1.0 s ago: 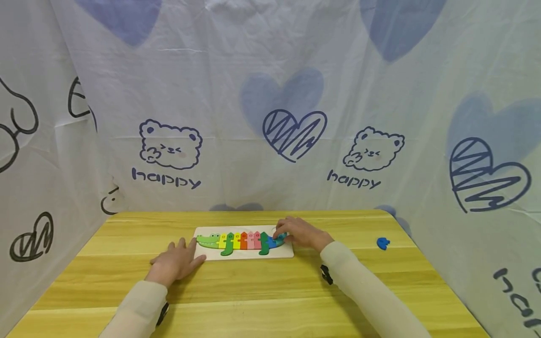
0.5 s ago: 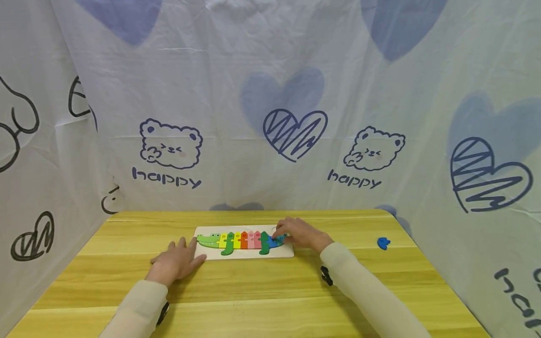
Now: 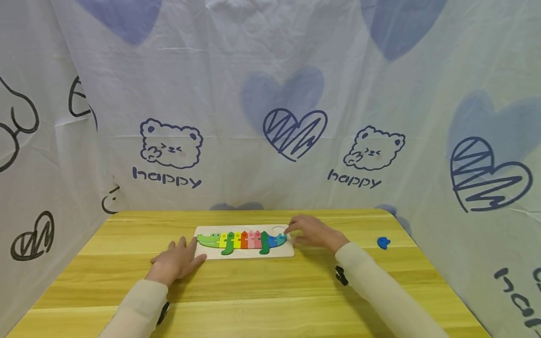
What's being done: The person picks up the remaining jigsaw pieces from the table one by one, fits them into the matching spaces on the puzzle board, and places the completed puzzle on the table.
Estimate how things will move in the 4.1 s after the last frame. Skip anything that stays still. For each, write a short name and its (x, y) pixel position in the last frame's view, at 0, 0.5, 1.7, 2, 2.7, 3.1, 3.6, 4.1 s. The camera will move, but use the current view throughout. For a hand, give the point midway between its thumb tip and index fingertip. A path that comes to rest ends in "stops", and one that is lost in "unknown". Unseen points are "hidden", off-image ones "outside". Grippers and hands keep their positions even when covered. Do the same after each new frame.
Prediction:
dark blue jigsaw piece: (384, 242) hidden (382, 243) (380, 242) (372, 251) (371, 251) (368, 250) (362, 247)
right hand: (286, 234) (324, 234) (367, 243) (363, 243) (363, 246) (361, 249) (356, 250) (352, 243)

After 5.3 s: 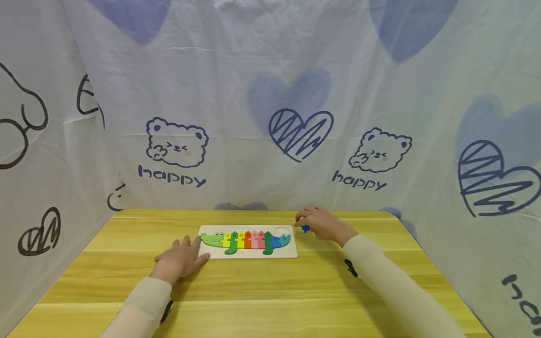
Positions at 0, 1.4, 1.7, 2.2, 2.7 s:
dark blue jigsaw piece: (306, 228) (285, 233) (285, 234) (285, 234) hidden
right hand: (298, 226) (279, 231) stops

